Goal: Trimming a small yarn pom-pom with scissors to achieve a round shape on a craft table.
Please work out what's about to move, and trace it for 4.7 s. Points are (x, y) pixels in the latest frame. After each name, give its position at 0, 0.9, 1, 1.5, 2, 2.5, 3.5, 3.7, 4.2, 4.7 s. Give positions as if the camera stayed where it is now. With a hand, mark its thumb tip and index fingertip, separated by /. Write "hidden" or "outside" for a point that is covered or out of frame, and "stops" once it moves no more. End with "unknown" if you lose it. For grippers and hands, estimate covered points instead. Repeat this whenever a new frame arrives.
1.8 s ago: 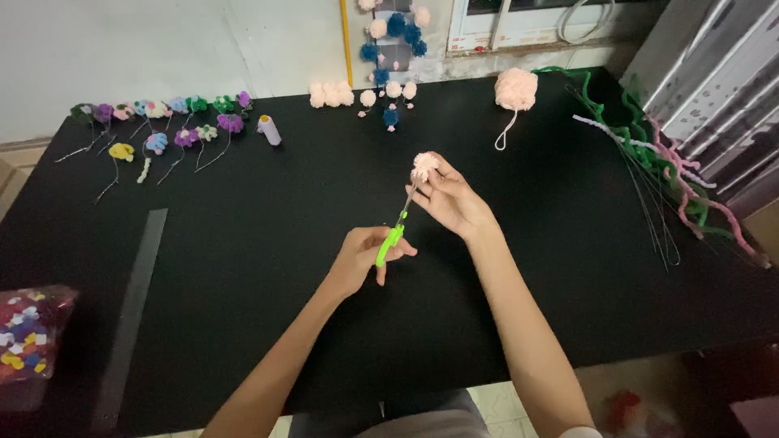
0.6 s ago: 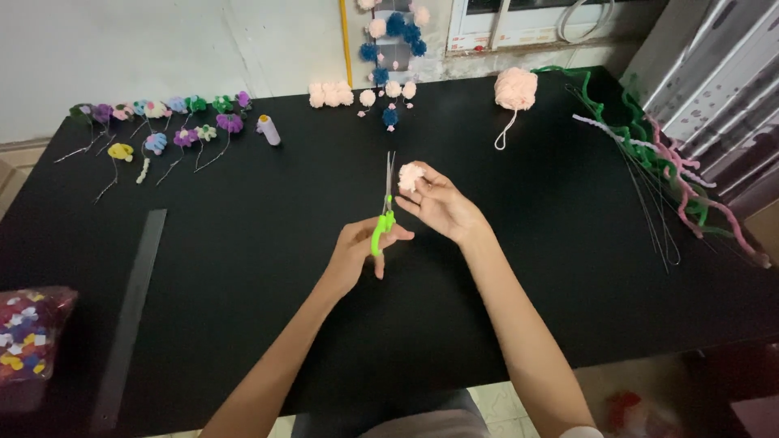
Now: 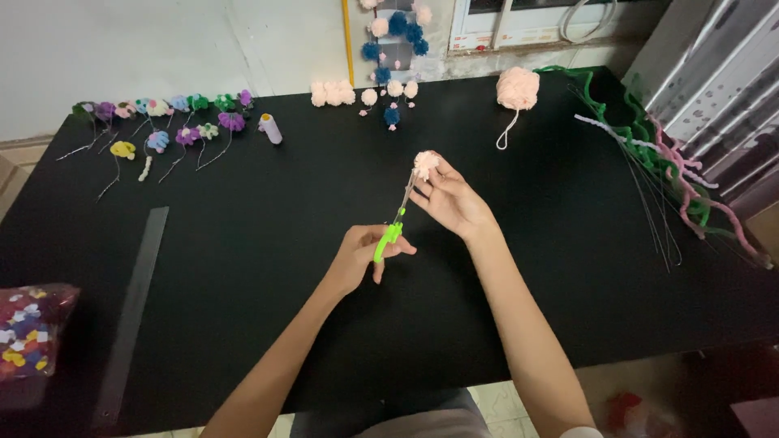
green-handled scissors: (397, 221) (392, 213) (392, 212) (394, 216) (396, 221) (395, 218) (411, 231) (406, 226) (393, 213) (397, 218)
small pale pink yarn pom-pom: (426, 163) (404, 181) (403, 183) (417, 171) (422, 168) (413, 175) stops
right hand: (428, 171)/(425, 152) (406, 185)/(401, 174) (405, 188)/(398, 175) (419, 178)/(413, 163) (424, 177)/(421, 156) (416, 181)/(411, 163) (417, 182)/(412, 164) (419, 181)/(416, 162) (424, 177)/(425, 150) (422, 183)/(421, 150)

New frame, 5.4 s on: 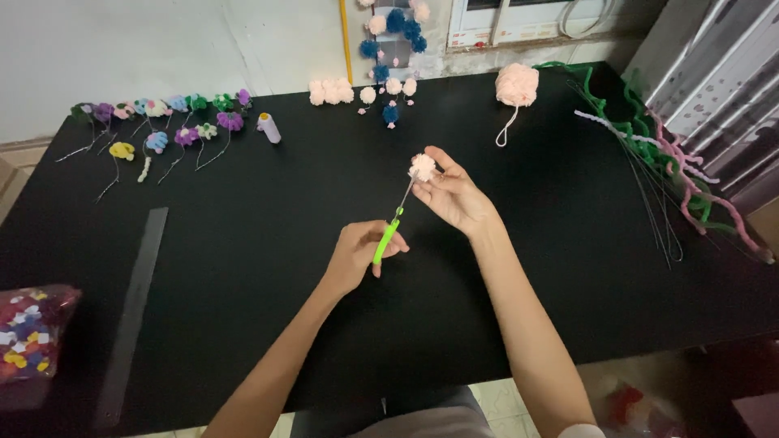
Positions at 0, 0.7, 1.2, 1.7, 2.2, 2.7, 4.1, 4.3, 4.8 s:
green-handled scissors: (397, 218) (395, 215) (385, 207) (407, 226) (402, 222) (403, 220) (399, 219) (387, 211) (385, 208)
small pale pink yarn pom-pom: (422, 167) (408, 183) (414, 180) (422, 177) (424, 173) (423, 172) (417, 176) stops
right hand: (428, 178)/(424, 148) (415, 187)/(404, 164) (420, 185)/(409, 162) (429, 181)/(419, 156) (430, 178)/(424, 152) (430, 179)/(425, 152) (420, 183)/(420, 157) stops

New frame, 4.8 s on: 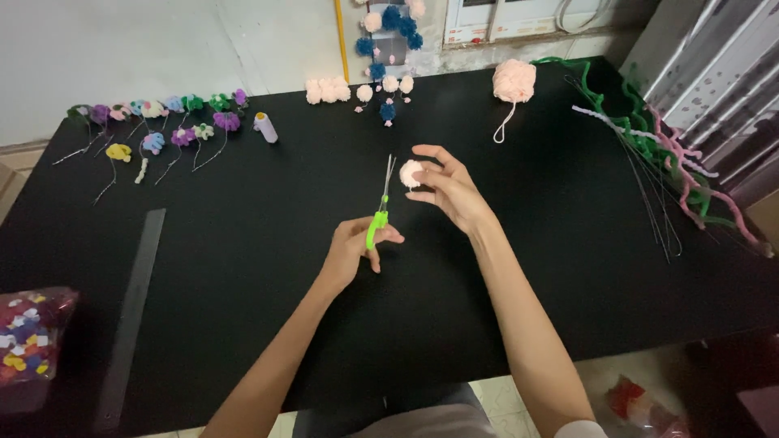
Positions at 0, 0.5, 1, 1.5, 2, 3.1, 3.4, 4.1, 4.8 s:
green-handled scissors: (382, 207) (390, 212) (389, 209) (384, 206) (393, 212) (346, 200) (336, 210) stops
small pale pink yarn pom-pom: (411, 174) (413, 172) (416, 169) (414, 168) (415, 173) (422, 163) (402, 178) (359, 203) (357, 206)
left hand: (393, 234)/(398, 235) (398, 238)/(402, 237) (398, 237)/(401, 235) (395, 233)/(399, 232) (402, 240)/(404, 240) (329, 223)/(327, 226) (314, 232)/(312, 229) (366, 203)/(361, 202) (362, 207)/(359, 206)
right hand: (416, 176)/(413, 150) (418, 178)/(408, 151) (421, 177)/(412, 146) (420, 175)/(423, 134) (418, 176)/(419, 135) (426, 165)/(425, 157) (404, 175)/(400, 171) (364, 206)/(363, 200) (351, 211)/(352, 207)

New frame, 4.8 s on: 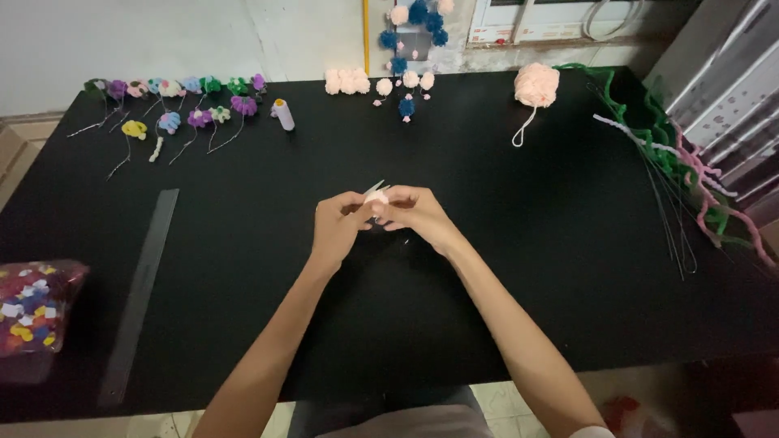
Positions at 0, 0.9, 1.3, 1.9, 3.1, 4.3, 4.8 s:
green-handled scissors: (352, 206) (352, 206) (352, 206) (352, 206) (352, 200) (402, 209) (380, 188)
small pale pink yarn pom-pom: (376, 202) (365, 192) (372, 196) (379, 215) (438, 160) (417, 169) (428, 173)
left hand: (381, 203)/(377, 202) (368, 190)/(364, 195) (369, 196)/(369, 194) (379, 205)/(379, 204) (340, 223)/(328, 219) (408, 232)/(392, 238) (396, 216)/(384, 229)
right hand: (371, 206)/(370, 202) (371, 210)/(372, 214) (386, 195)/(383, 185) (374, 218)/(376, 216) (438, 155)/(435, 162) (419, 164)/(411, 166) (426, 171)/(419, 174)

